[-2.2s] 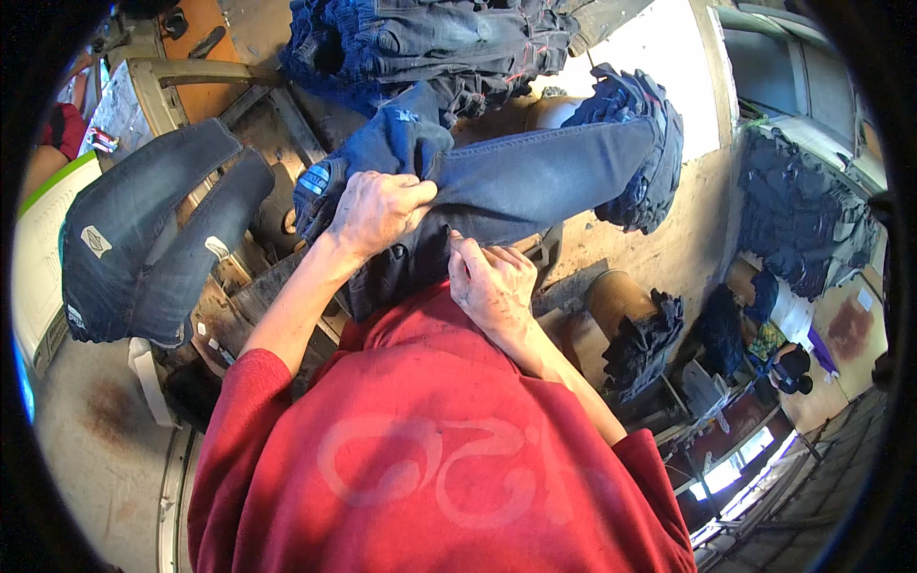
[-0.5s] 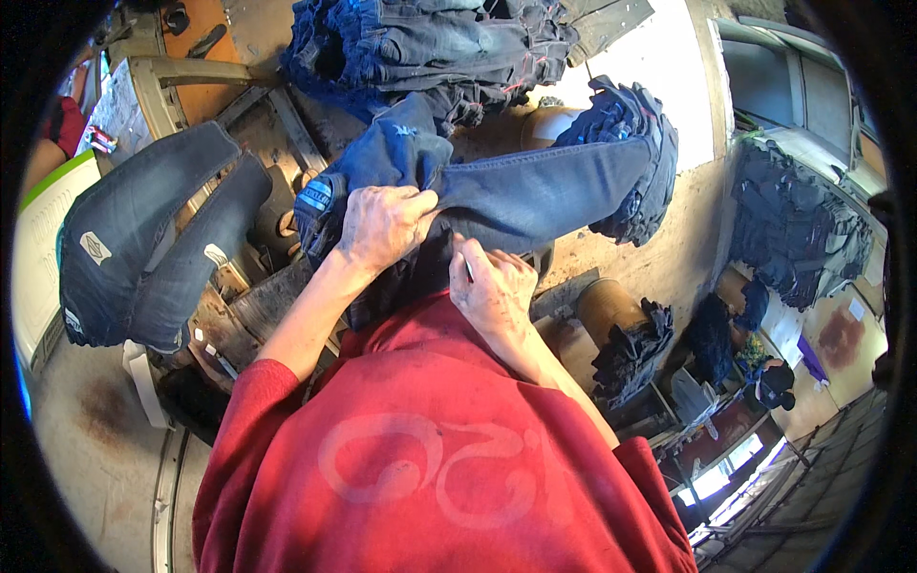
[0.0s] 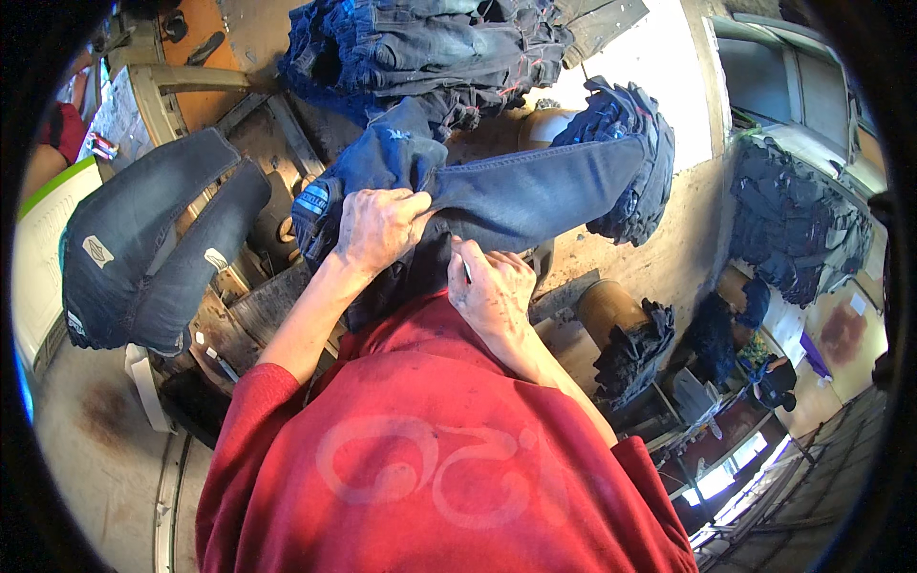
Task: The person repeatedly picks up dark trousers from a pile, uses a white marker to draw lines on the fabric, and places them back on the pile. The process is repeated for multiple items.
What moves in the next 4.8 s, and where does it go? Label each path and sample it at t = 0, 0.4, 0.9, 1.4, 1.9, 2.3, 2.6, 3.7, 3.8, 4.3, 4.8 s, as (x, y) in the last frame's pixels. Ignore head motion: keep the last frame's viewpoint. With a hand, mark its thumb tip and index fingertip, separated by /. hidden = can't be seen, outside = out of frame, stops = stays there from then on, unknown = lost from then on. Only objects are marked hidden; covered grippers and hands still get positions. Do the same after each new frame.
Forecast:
white marker: (466, 266) (496, 238) (532, 204) (531, 214) (541, 239) (542, 235) (543, 237) (572, 284) (563, 285) (545, 285) (520, 306)
left hand: (431, 211)/(413, 214) (555, 179)/(508, 128) (552, 131)/(507, 134) (546, 129)/(507, 135) (544, 126)/(508, 134) (544, 124)/(508, 132) (543, 123)/(508, 132) (345, 279)/(305, 284) (360, 283)/(330, 279) (403, 271)/(397, 233) (400, 288)/(409, 269)
right hand: (456, 252)/(455, 245) (468, 288)/(459, 276) (525, 194)/(527, 181) (527, 214)/(528, 201) (536, 223)/(535, 212) (538, 230)/(538, 217) (537, 232)/(539, 217) (573, 283)/(564, 278) (563, 283)/(554, 278) (544, 295)/(552, 287) (506, 308)/(520, 311)

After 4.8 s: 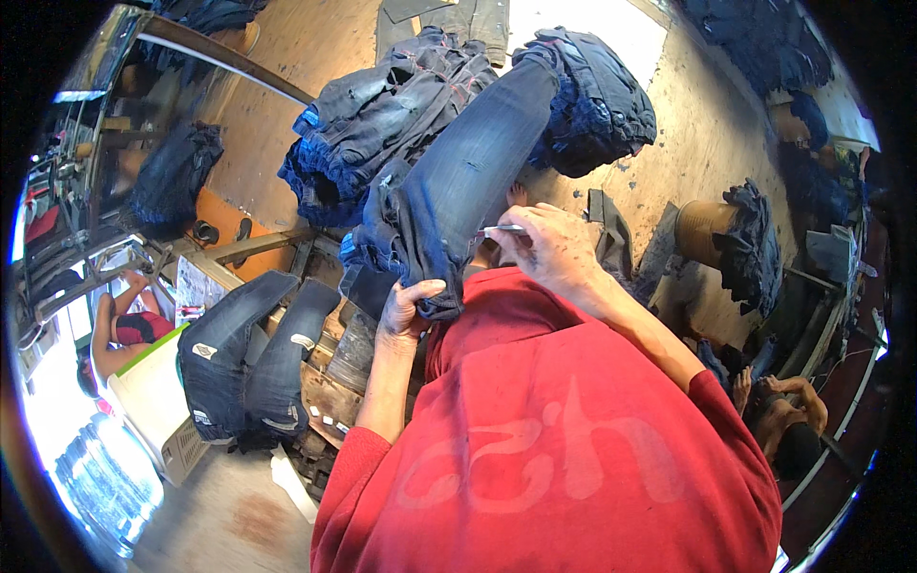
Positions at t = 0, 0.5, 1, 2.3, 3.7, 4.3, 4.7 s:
dark blue denim trousers: (451, 186) (451, 181) (448, 187) (469, 151) (450, 168) outside outside
white marker: (504, 229) (457, 255) (474, 256) (523, 188) (564, 90) outside (615, 96)
left hand: (433, 287)/(435, 271) (433, 294)/(423, 263) (426, 293)/(413, 268) (454, 236)/(465, 233) (377, 271)/(372, 263) (473, 23)/(448, 17) (286, 231)/(269, 232)
right hand: (492, 237)/(510, 234) (454, 261)/(470, 248) (463, 261)/(479, 251) (522, 192)/(523, 185) (543, 94)/(549, 102) outside (627, 107)/(623, 96)

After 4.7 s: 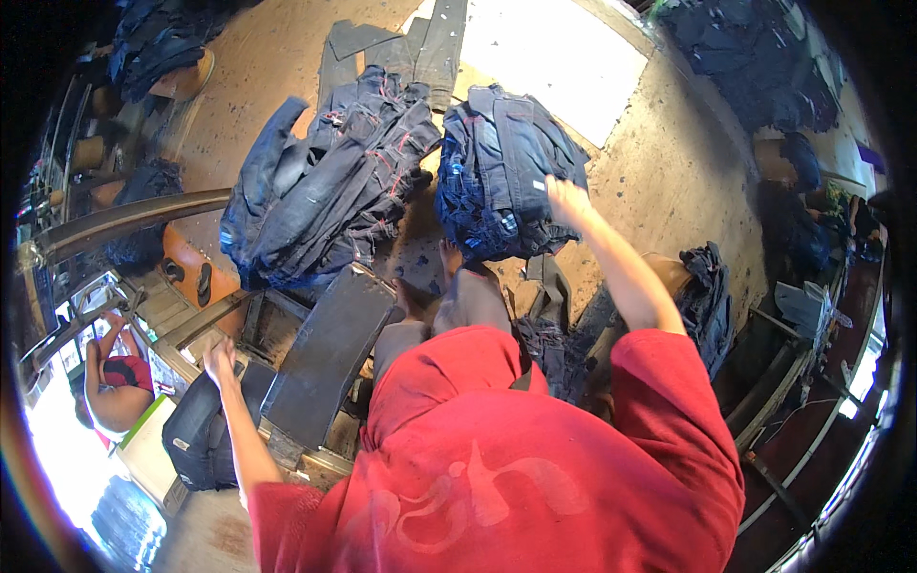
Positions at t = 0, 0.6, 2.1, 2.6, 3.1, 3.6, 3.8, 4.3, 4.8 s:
dark blue denim trousers: (513, 150) (516, 153) (354, 312) (333, 355) (322, 353) (311, 348) stops
white marker: (542, 185) (595, 192) (334, 387) (287, 275) (338, 374) (323, 365) (324, 361) (326, 361) (335, 374)
left hand: (224, 337)/(212, 333) (369, 291)/(369, 280) (294, 350)/(298, 341) (305, 398)/(282, 391) (320, 345)/(304, 340) (309, 330)/(301, 327) stops
right hand: (553, 198)/(552, 183) (572, 188)/(586, 180) (348, 407)/(342, 394) (274, 294)/(281, 298) (339, 373)/(327, 359) (320, 362)/(312, 349) (323, 363)/(317, 349) (327, 363)/(320, 352) (333, 369)/(326, 357)

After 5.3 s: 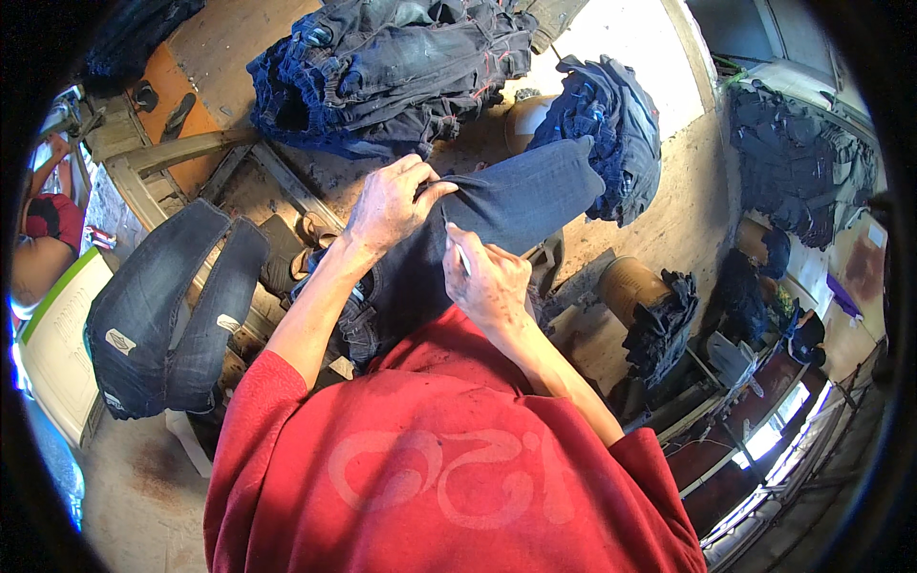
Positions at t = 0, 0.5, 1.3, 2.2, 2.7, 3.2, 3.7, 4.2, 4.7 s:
dark blue denim trousers: (456, 218) (454, 222) (456, 223) (461, 223) (482, 200) (476, 206) (478, 213) (466, 228) (552, 144)
white marker: (463, 258) (461, 260) (467, 272) (566, 239) (500, 271) (492, 269) (467, 293) (614, 176) hidden
left hand: (451, 189)/(431, 183) (453, 190)/(431, 183) (454, 190)/(430, 184) (386, 306)/(381, 281) (418, 287)/(423, 270) (414, 279)/(423, 273) (412, 299)/(427, 254) (395, 354)/(387, 342) (561, 229)/(554, 205)
right hand: (455, 247)/(452, 232) (455, 255)/(453, 239) (457, 259)/(453, 247) (566, 248)/(571, 238) (493, 279)/(507, 274) (489, 272)/(503, 275) (467, 299)/(484, 300) (580, 164)/(594, 181) (611, 35)/(624, 39)

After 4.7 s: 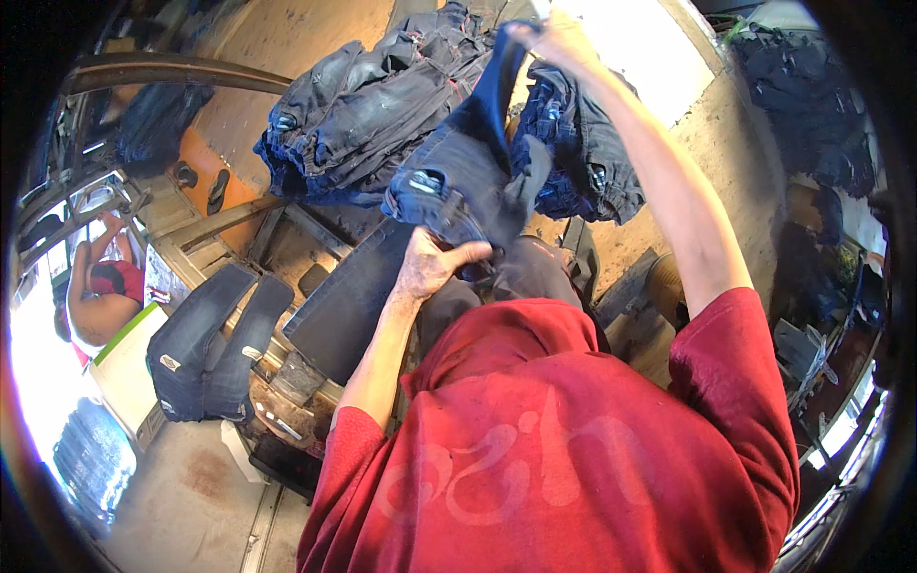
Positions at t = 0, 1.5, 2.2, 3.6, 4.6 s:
dark blue denim trousers: (466, 165) (376, 270) (373, 280) (377, 271) (379, 267)
white marker: hidden (407, 305) (386, 320) (396, 318) (390, 305)
left hand: (478, 246)/(473, 223) (364, 293)/(349, 283) (363, 283)/(343, 282) (360, 277)/(348, 279) (362, 269)/(350, 278)
right hand: (507, 31)/(532, 27) (401, 308)/(402, 298) (382, 311)/(375, 302) (388, 308)/(381, 300) (383, 295)/(377, 285)

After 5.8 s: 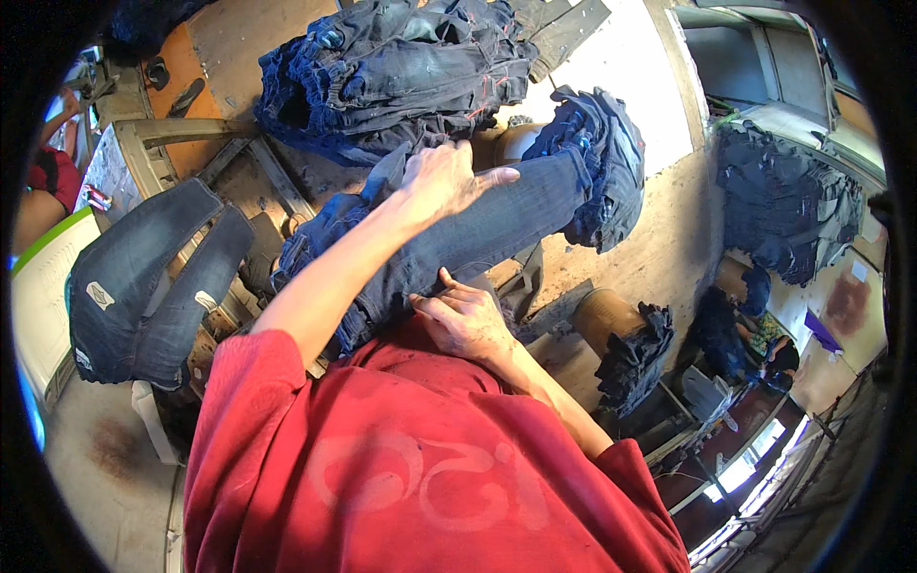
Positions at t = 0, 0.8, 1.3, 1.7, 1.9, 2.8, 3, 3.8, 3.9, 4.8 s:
dark blue denim trousers: (437, 236) (441, 234) (441, 231) (441, 234) (443, 229) (436, 231) (417, 231) (442, 222) stops
white marker: hidden (492, 267) (489, 253) (490, 262) (496, 260) (550, 231) (573, 246) (511, 309) (507, 314) (461, 274)
left hand: (510, 175)/(453, 173) (490, 154)/(459, 169) (489, 153)/(461, 165) (487, 152)/(459, 164) (488, 151)/(460, 164) (414, 169)/(377, 171) (339, 293)/(302, 307) (375, 310)/(387, 285) (373, 304)/(385, 289) (380, 299)/(386, 277)
right hand: (427, 310)/(415, 304) (480, 252)/(477, 233) (483, 252)/(480, 233) (485, 254)/(481, 236) (486, 257)/(484, 237) (544, 242)/(553, 226) (571, 250)/(573, 239) (509, 318)/(512, 300) (505, 322)/(509, 304) (440, 287)/(458, 288)

